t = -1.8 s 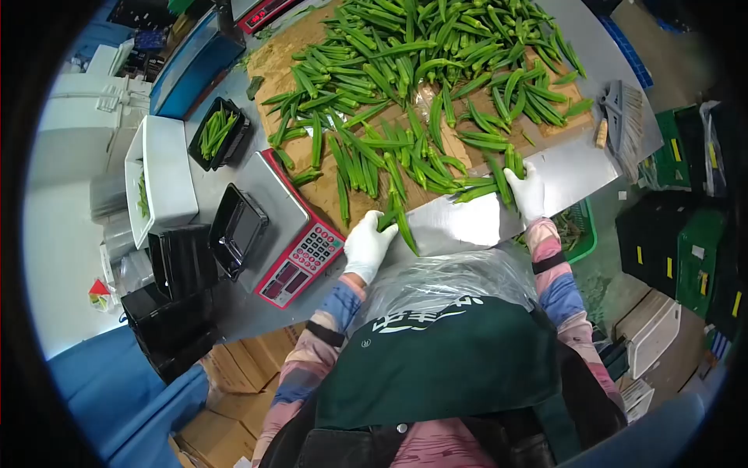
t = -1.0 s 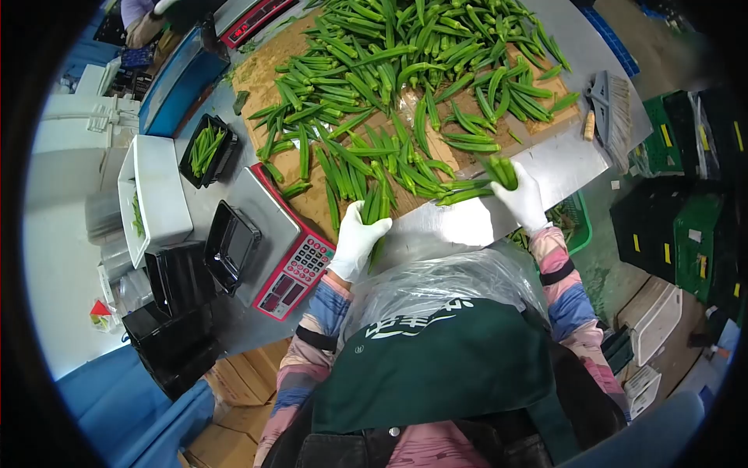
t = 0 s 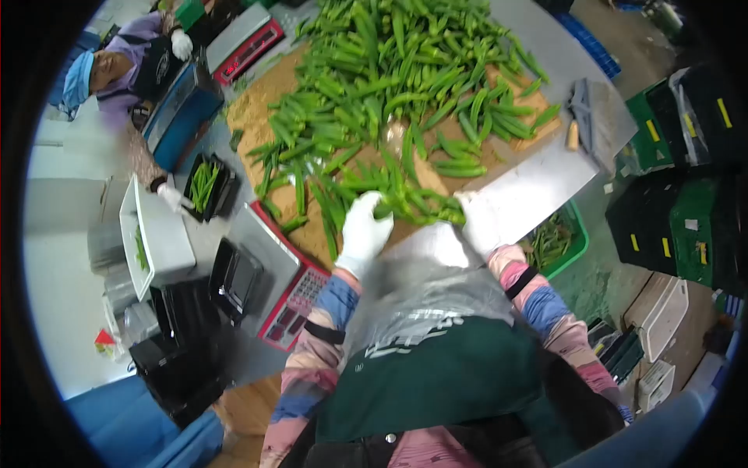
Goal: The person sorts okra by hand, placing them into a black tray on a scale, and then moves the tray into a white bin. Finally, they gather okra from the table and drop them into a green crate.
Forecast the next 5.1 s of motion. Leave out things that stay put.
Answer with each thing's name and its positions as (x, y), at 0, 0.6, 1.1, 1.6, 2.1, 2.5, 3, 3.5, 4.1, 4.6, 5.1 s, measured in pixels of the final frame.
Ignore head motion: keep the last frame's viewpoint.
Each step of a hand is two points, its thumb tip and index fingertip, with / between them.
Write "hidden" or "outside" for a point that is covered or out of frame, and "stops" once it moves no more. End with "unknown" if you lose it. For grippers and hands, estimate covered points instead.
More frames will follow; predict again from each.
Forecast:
bunch of okra pods: (397, 205) (423, 207) (427, 215) (424, 240) (421, 233) (416, 239) (397, 243) (378, 255) (331, 279) (201, 294) (233, 283)
left hand: (386, 216)/(383, 199) (404, 223)/(408, 220) (411, 239)/(414, 218) (438, 249)/(447, 243) (426, 252)/(428, 220) (434, 246)/(434, 212) (417, 253)/(417, 218) (392, 273)/(395, 240) (293, 299)/(327, 257) (185, 326)/(191, 280) (183, 304)/(173, 293)
right hand: (462, 220)/(458, 199) (455, 219)/(461, 211) (442, 232)/(445, 217) (433, 215)/(434, 202) (423, 233)/(432, 193) (408, 241)/(427, 199) (389, 250)/(405, 203) (367, 275)/(387, 219) (325, 316)/(303, 272) (334, 301)/(333, 257) (347, 289)/(346, 252)

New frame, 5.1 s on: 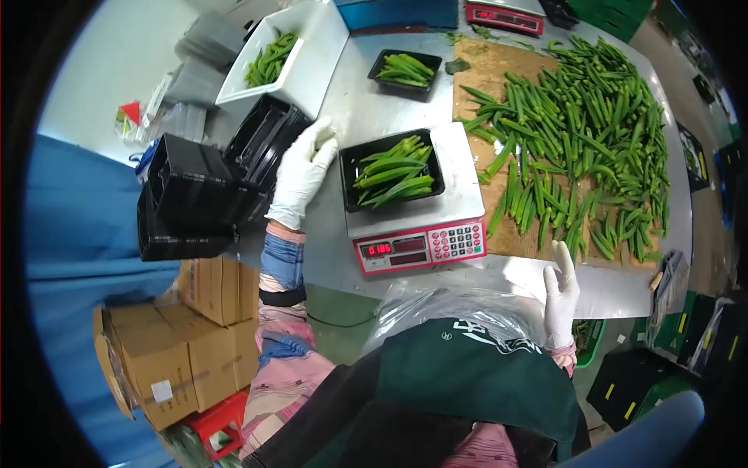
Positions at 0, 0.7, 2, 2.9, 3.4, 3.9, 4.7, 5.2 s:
black plastic tray: (392, 171) (392, 171) (422, 105) (421, 101) (421, 101) (411, 108) (379, 69) (379, 69)
bunch of okra pods: (394, 172) (394, 172) (430, 104) (425, 104) (425, 104) (416, 112) (371, 66) (371, 66)
left hand: (334, 143)/(327, 121) (356, 191)/(354, 187) (423, 130)/(418, 109) (472, 201)/(483, 185) (493, 189)/(507, 167) (390, 106)/(398, 96) unknown
right hand: (544, 269)/(561, 243) (513, 274)/(518, 250) (522, 226)/(526, 232) (550, 213)/(557, 198) (544, 211)/(549, 208) (536, 216)/(539, 210) (527, 230)/(531, 226) (511, 246)/(516, 238)

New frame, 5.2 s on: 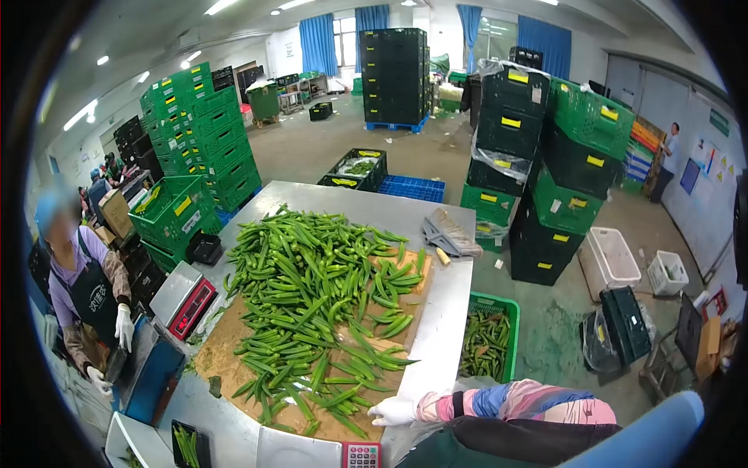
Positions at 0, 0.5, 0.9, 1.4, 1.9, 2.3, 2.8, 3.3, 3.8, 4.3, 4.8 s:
few okra pods: hidden hidden hidden hidden hidden hidden (387, 358) (399, 357) (402, 353) (394, 334) (449, 315)
right hand: (374, 425)/(369, 415) (392, 425)/(385, 414) (404, 417)/(396, 408) (417, 406)/(410, 398) (425, 403)/(418, 395) (422, 380)/(415, 374) (397, 366)/(394, 353) (404, 359)/(399, 359) (405, 350)/(401, 353) (396, 340)/(396, 335) (455, 317)/(455, 311)

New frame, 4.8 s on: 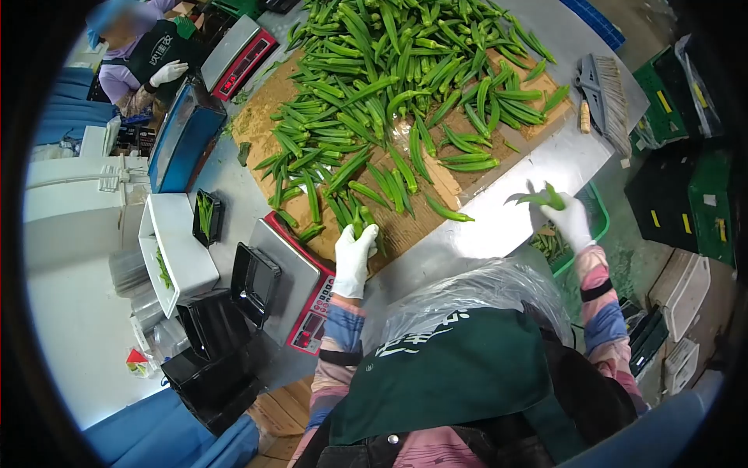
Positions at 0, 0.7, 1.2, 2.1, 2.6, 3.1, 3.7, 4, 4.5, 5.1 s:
bunch of okra pods: (361, 222) (385, 187) (378, 221) (404, 184) (344, 219) (304, 221) (356, 233) (330, 227) (350, 207) (375, 229)
handful of okra pods: (448, 211) (446, 207) (503, 198) (467, 177) (458, 165) (460, 179) (406, 195) (364, 177) (371, 179) hidden
left hand: (373, 227)/(371, 225) (399, 193)/(385, 189) (377, 221)/(381, 200) (408, 194)/(391, 186) (335, 202)/(340, 189) (319, 219)/(313, 220) (357, 241)/(345, 240) (340, 228)/(325, 228) (350, 216)/(343, 209) (358, 247)/(356, 223)
right hand: (543, 208)/(549, 199) (449, 217)/(454, 202) (493, 203)/(489, 197) (483, 190)/(480, 175) (475, 173)/(468, 163) (476, 182)/(467, 170) (405, 208)/(403, 196) (374, 184)/(369, 167) (379, 193)/(376, 169) (377, 229)/(368, 217)

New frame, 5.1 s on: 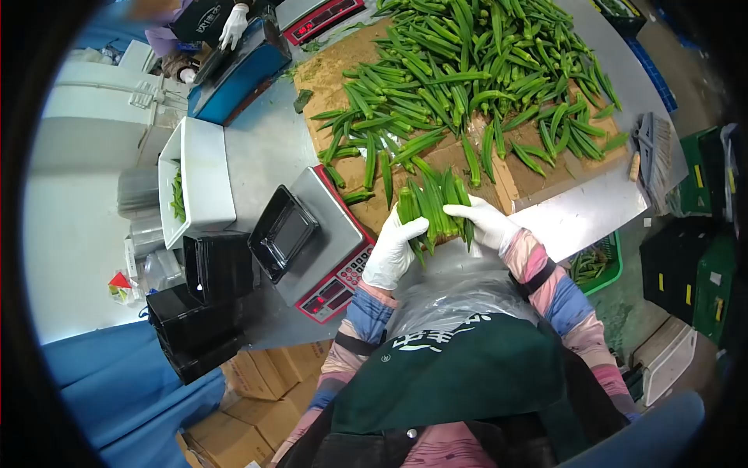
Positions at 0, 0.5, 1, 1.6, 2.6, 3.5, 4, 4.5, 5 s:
black plastic tray: (283, 233) (283, 233) (283, 233) (283, 233) (328, 226) (332, 224) (258, 160) stops
bunch of okra pods: (434, 209) (370, 228) (281, 238) (277, 240) (330, 228) (335, 224) (255, 161) stops
left hand: (425, 220)/(424, 197) (352, 236)/(357, 213) (248, 226)/(259, 211) (234, 294)/(240, 285) (285, 276)/(272, 259) (289, 264)/(292, 252) (324, 202)/(325, 183) (308, 210)/(308, 195) (284, 239)/(281, 228)
right hand: (446, 208)/(435, 195) (370, 234)/(362, 224) (290, 237)/(289, 230) (451, 194)/(454, 177) (321, 226)/(305, 218) (453, 247)/(458, 248) (447, 249)/(449, 245) stops

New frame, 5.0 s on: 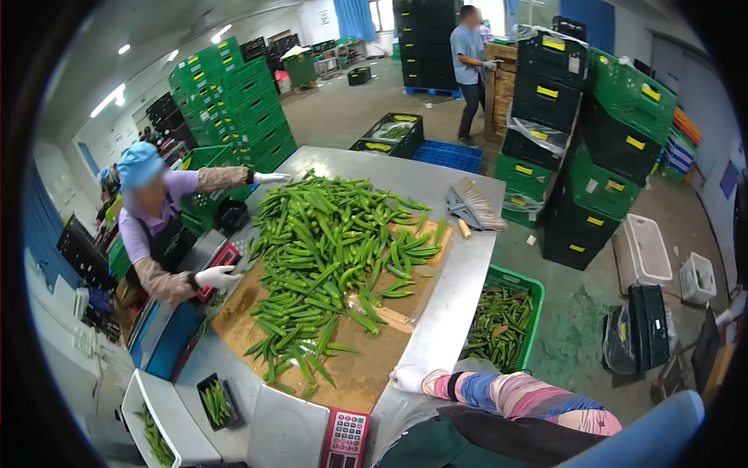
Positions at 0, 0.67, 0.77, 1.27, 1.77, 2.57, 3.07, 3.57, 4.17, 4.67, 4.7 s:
large bundle of okra pods: hidden hidden hidden (334, 272) (342, 259) (341, 287) (359, 341) (369, 333) (368, 342) stops
left hand: (271, 426)/(265, 422) (273, 455)/(260, 447) (269, 454)/(257, 447) (281, 360)/(267, 349) (337, 274)/(319, 267) (329, 279)/(322, 276) (332, 363)/(300, 363) (398, 355)/(381, 329) (381, 396)/(379, 387) (368, 360)/(349, 357) (369, 361)/(349, 357)
right hand: (392, 384)/(393, 381) (393, 383)/(395, 382) (394, 381)/(397, 381) (387, 337)/(385, 341) (354, 254)/(366, 233) (340, 279)/(336, 281) (373, 284)/(365, 259) (400, 316)/(384, 306) (409, 334)/(395, 324) (400, 335)/(400, 334) (403, 332)/(404, 331)

